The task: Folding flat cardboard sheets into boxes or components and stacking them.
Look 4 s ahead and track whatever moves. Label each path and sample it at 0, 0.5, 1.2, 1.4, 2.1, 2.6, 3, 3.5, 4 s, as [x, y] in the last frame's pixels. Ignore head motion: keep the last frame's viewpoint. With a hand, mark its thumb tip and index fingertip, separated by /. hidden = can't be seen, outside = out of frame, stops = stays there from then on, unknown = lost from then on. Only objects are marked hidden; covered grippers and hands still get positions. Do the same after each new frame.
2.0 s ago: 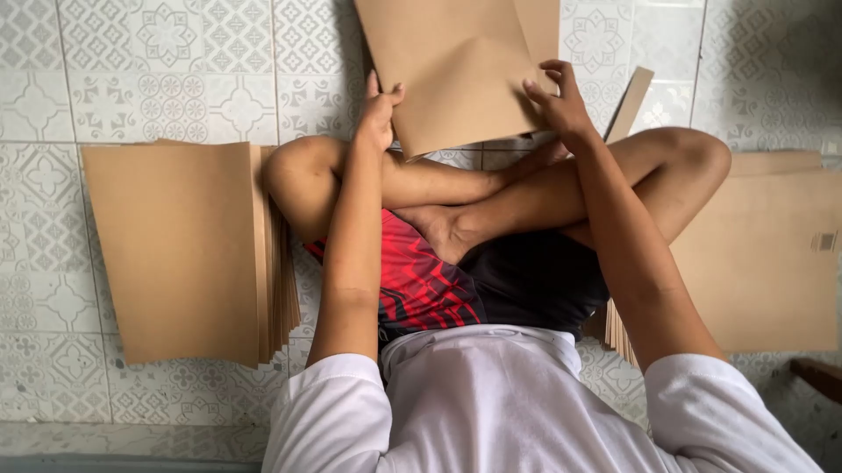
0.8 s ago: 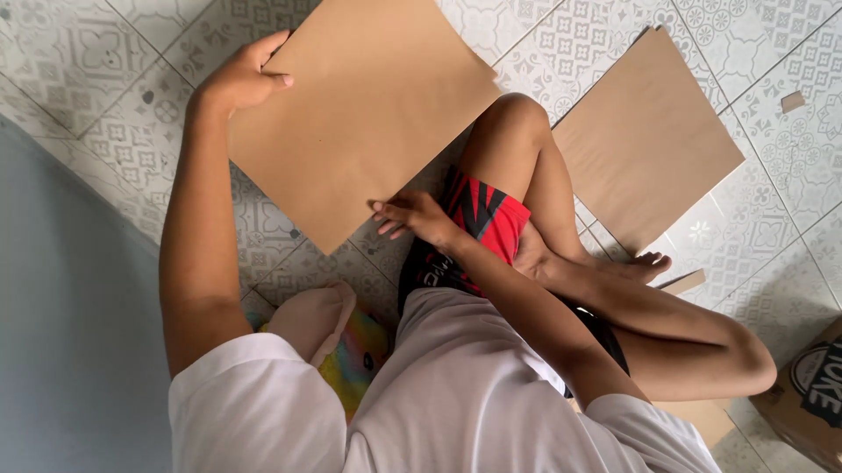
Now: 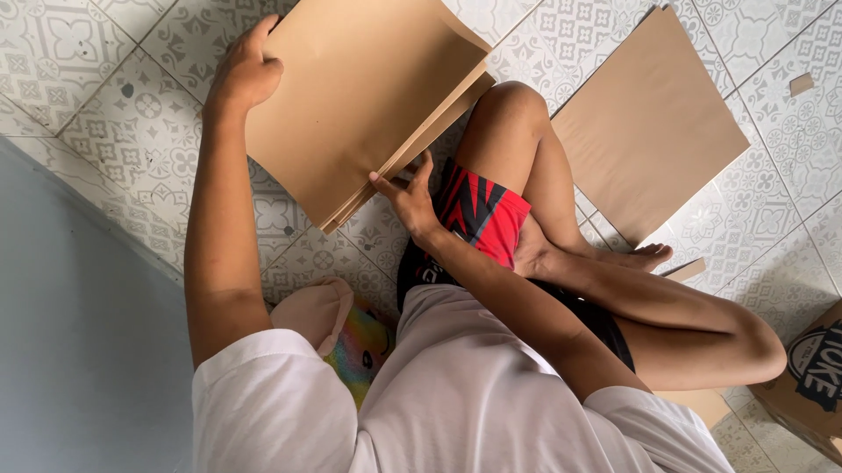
brown cardboard sheet: [358, 99] [369, 62] [450, 57] stops
brown cardboard sheet with barcode: [647, 127] [647, 127] [647, 127] [647, 127] [706, 118] [697, 127] [692, 136] [678, 147] [670, 151]
left hand: [267, 69]/[270, 18] [267, 42]/outside outside [636, 55]/[667, 39] [628, 83]/[623, 61] [617, 83]/[621, 64] [620, 80]/[619, 74] [610, 82]/[624, 74] [606, 101]/[626, 69]
right hand: [373, 179]/[424, 147] [388, 152]/[426, 125] [749, 173]/[746, 169] [720, 207]/[723, 208] [711, 200]/[704, 205] [717, 202]/[734, 197] [720, 207]/[750, 195] [717, 209]/[750, 194] [704, 208]/[758, 194]

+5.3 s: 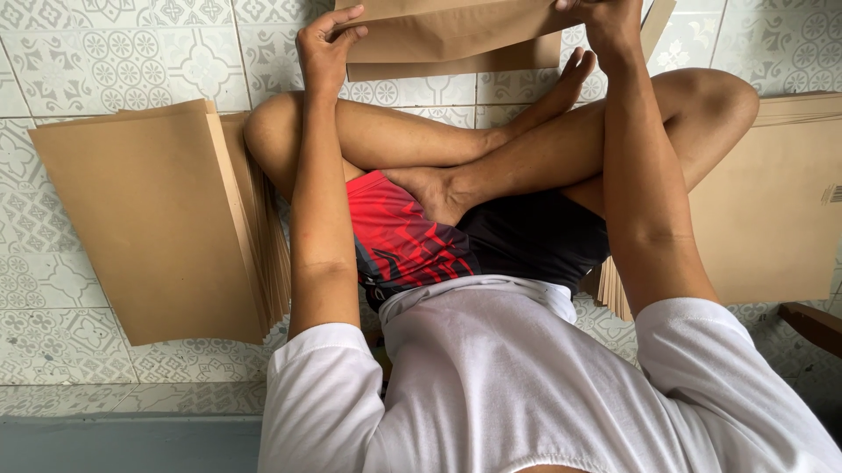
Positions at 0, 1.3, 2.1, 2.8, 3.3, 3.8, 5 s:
brown cardboard sheet with barcode: [454, 24] [460, 2] outside outside outside outside outside
left hand: [366, 30]/[360, 7] [368, 24]/[365, 16] [379, 31]/[371, 25] [367, 26]/[357, 22] [388, 43]/[372, 3] [362, 17]/[353, 27] [355, 15]/outside
right hand: [561, 4]/outside [534, 17]/outside [404, 27]/[402, 9] [538, 17]/outside outside outside outside

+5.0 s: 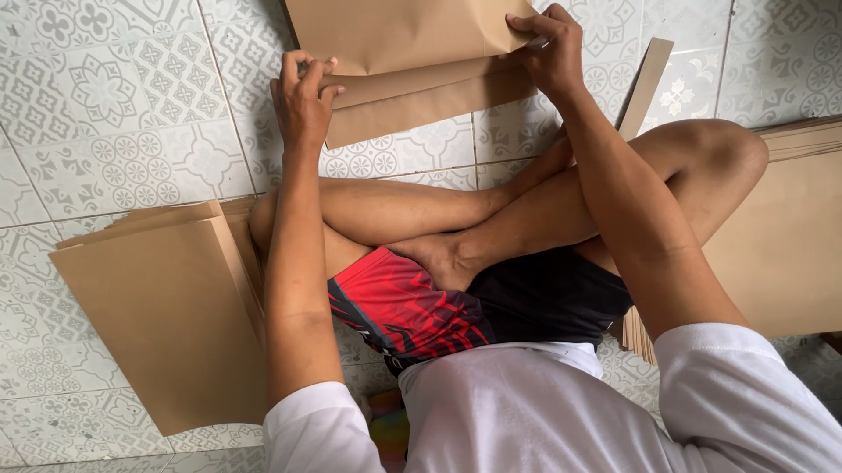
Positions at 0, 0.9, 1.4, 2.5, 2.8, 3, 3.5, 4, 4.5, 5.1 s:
brown cardboard sheet with barcode: [414, 39] [422, 49] [420, 50] [413, 57] [414, 58] [412, 58] [414, 59] [415, 56] [415, 64] [408, 59]
left hand: [339, 86]/[334, 65] [340, 88]/[327, 61] [344, 89]/[321, 77] [325, 78]/[321, 84] [323, 73]/[326, 73] [328, 89]/[345, 70] [364, 104]/[350, 55] [347, 94]/[310, 47] [347, 116]/[334, 59] [331, 101]/[318, 55]
right hand: [505, 45]/[509, 16] [513, 47]/[515, 17] [511, 54]/[529, 7] [501, 77]/[511, 31] [496, 60]/[512, 23] [521, 32]/[521, 15] [498, 57]/[515, 7] [500, 51]/[510, 32] [510, 62]/[509, 18] [505, 39]/[502, 25]

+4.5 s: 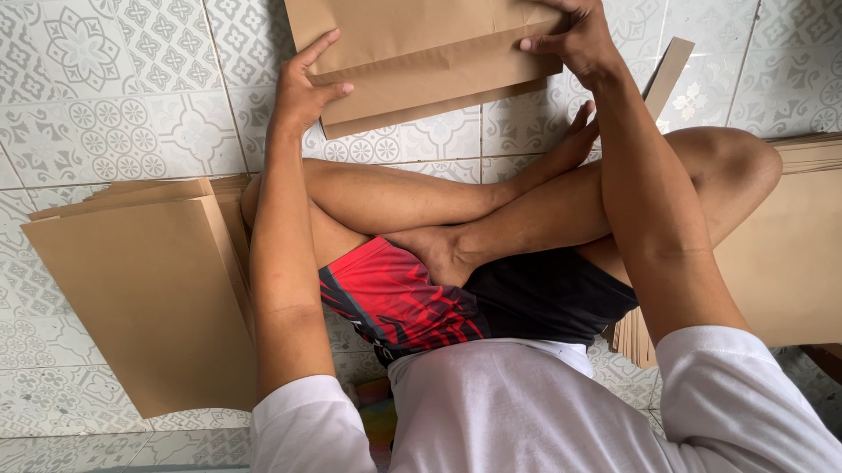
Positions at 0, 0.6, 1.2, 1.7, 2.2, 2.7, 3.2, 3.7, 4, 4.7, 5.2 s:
brown cardboard sheet with barcode: [424, 45] [416, 38] [416, 36] [410, 36] [405, 40] [399, 54] [395, 47] [395, 51] [399, 50] [409, 51] [410, 52]
left hand: [349, 96]/[338, 33] [333, 79]/[322, 29] [331, 72]/[315, 43] [319, 58]/[304, 61] [315, 70]/[325, 70] [362, 104]/[345, 85] [335, 87]/[359, 53] [361, 90]/[366, 50] [366, 84]/[370, 50] [369, 84]/[375, 48] [370, 98]/[389, 66]
right hand: [522, 49]/[526, 2] [518, 24]/[518, 8] [523, 23]/[532, 10] [505, 58]/outside [517, 37]/[520, 41] [487, 47]/[485, 34] [480, 51]/[465, 21] [478, 54]/[463, 20] [472, 58]/[466, 16] [470, 65]/[464, 24] [468, 81]/[452, 56]

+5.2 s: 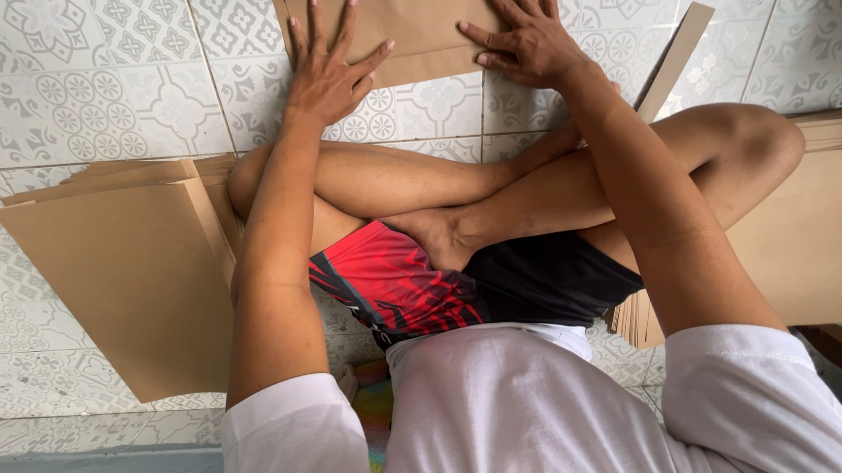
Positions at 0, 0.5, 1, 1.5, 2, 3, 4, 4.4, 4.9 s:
brown cardboard sheet with barcode: [414, 24] outside outside outside outside outside outside outside [459, 33]
left hand: [371, 75]/[391, 39] [497, 61]/outside [376, 72]/[360, 24] [390, 66]/[375, 17] [365, 65]/[375, 39] [357, 73]/[341, 43] [344, 55]/[322, 29] [295, 11]/[291, 2] outside
right hand: [477, 58]/[461, 29] [487, 59]/[472, 26] [472, 65]/outside [422, 96]/[428, 4] [535, 61]/outside [586, 47]/[611, 26] [592, 33]/[602, 32] outside outside

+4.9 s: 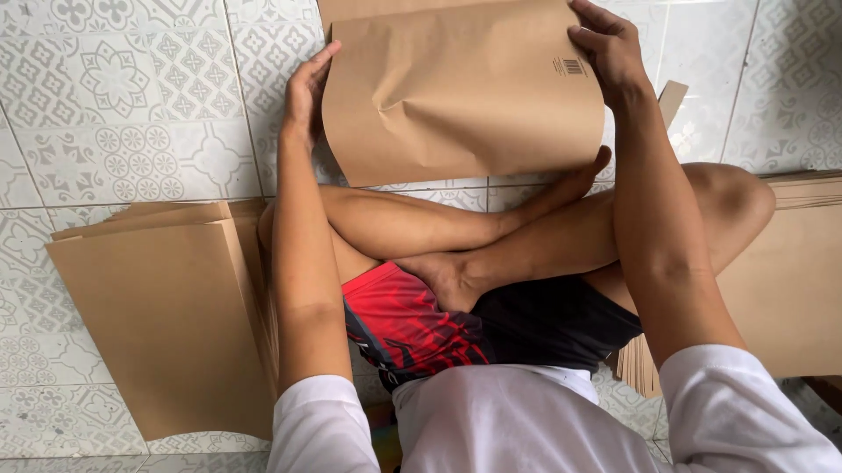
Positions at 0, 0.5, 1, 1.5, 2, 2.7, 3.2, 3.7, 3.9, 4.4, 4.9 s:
brown cardboard sheet with barcode: [460, 92] [448, 90] [457, 99] [462, 112] [459, 117] [463, 112] [459, 107] [458, 112] [459, 110] stops
left hand: [316, 60]/[341, 44] [338, 69]/[322, 45] [364, 165]/[332, 100] [357, 149]/[353, 106] [373, 142]/[367, 97] [367, 144]/[369, 102] [367, 137]/[365, 101] [373, 145]/[369, 108] [375, 138]/[372, 116] [366, 128]/[359, 122] [363, 121]/[355, 131]
right hand: [577, 32]/[574, 2] [554, 20]/[557, 36] [575, 96]/[612, 38] [574, 107]/[595, 59] [542, 125]/[563, 73] [550, 130]/[550, 98] [550, 109]/[548, 87] [544, 129]/[541, 96] [543, 122]/[541, 100] [548, 111]/[553, 87] [544, 99]/[573, 72]

